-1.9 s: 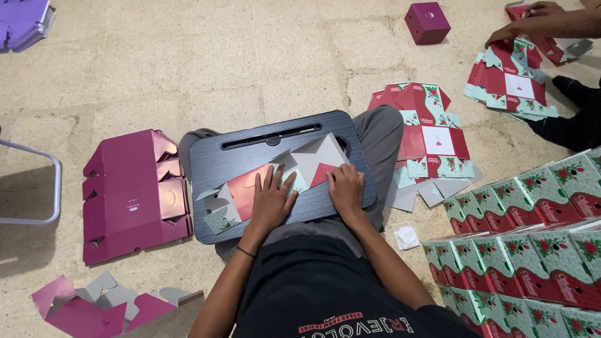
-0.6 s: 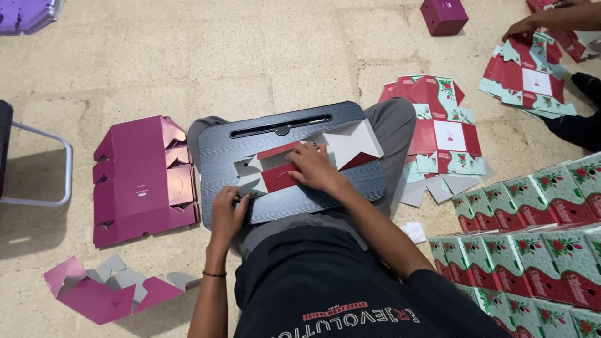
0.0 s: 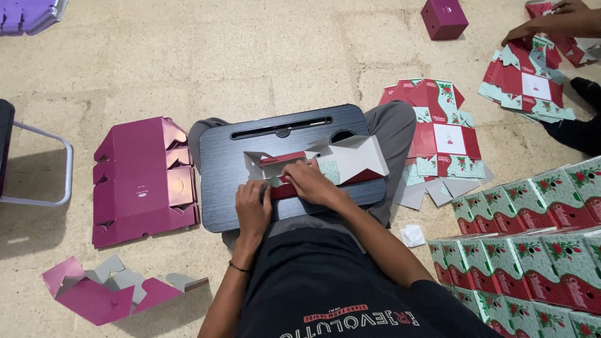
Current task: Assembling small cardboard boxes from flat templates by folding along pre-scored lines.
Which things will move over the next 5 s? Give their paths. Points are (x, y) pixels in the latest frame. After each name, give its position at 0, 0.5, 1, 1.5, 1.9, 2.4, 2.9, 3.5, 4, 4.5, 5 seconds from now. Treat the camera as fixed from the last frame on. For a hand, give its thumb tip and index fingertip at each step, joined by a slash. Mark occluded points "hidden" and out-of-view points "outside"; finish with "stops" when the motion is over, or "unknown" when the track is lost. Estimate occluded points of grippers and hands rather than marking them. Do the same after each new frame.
red and green floral cardboard box: (310, 165) (316, 162) (310, 157) (307, 153) (304, 149) (304, 143) (295, 148) stops
left hand: (270, 187)/(270, 185) (278, 190)/(280, 186) (289, 188)/(291, 187) (283, 182)/(284, 180) (292, 187)/(293, 185) (284, 190)/(286, 178) (269, 176)/(277, 165) (298, 172)/(299, 170) (303, 169)/(304, 168) (302, 171)/(302, 170) (308, 175)/(309, 173)
right hand: (285, 178)/(286, 178) (290, 180)/(286, 178) (292, 180)/(289, 179) (328, 169)/(326, 166) (297, 180)/(291, 176) (300, 176)/(299, 174) (334, 153)/(327, 152) (320, 166)/(318, 166) (316, 170)/(312, 170) (313, 171)/(311, 173) (311, 169)/(311, 169)

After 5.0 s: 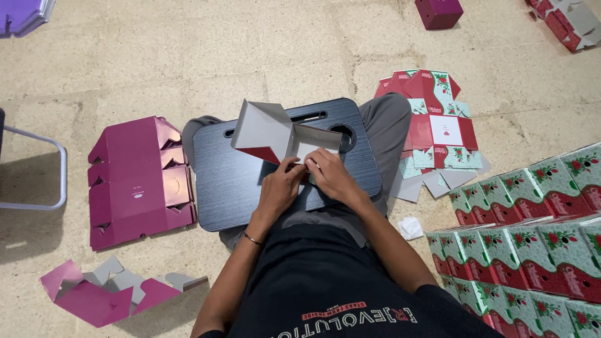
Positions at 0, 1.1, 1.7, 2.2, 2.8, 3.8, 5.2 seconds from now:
red and green floral cardboard box: (286, 141) (280, 134) (279, 140) (283, 149) (280, 164) (285, 163) (285, 161)
left hand: (303, 171)/(304, 169) (296, 180)/(300, 155) (264, 106)/(251, 103) (254, 143)/(256, 145) (256, 163)/(259, 172) (258, 171)/(254, 180) (260, 172)/(262, 184)
right hand: (306, 165)/(305, 165) (298, 182)/(295, 164) (309, 107)/(310, 106) (319, 139)/(323, 141) (310, 163)/(311, 170) stops

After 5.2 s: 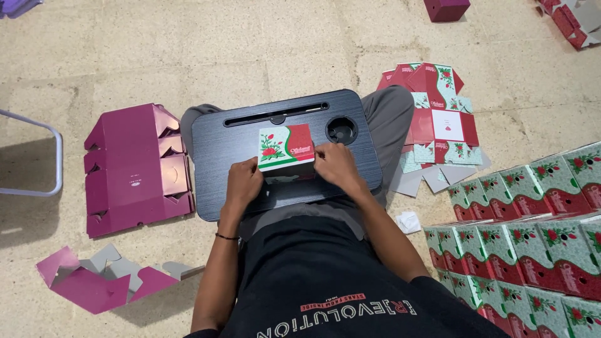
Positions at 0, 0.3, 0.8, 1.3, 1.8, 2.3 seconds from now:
left hand: (260, 163)/(262, 175) (259, 170)/(259, 176) (264, 169)/(266, 163) (262, 169)/(265, 162) (268, 170)/(268, 163) (273, 168)/(266, 159)
right hand: (315, 156)/(315, 165) (319, 169)/(325, 164) (313, 164)/(311, 154) (311, 164)/(309, 159) (312, 164)/(313, 163) (314, 160)/(319, 160)

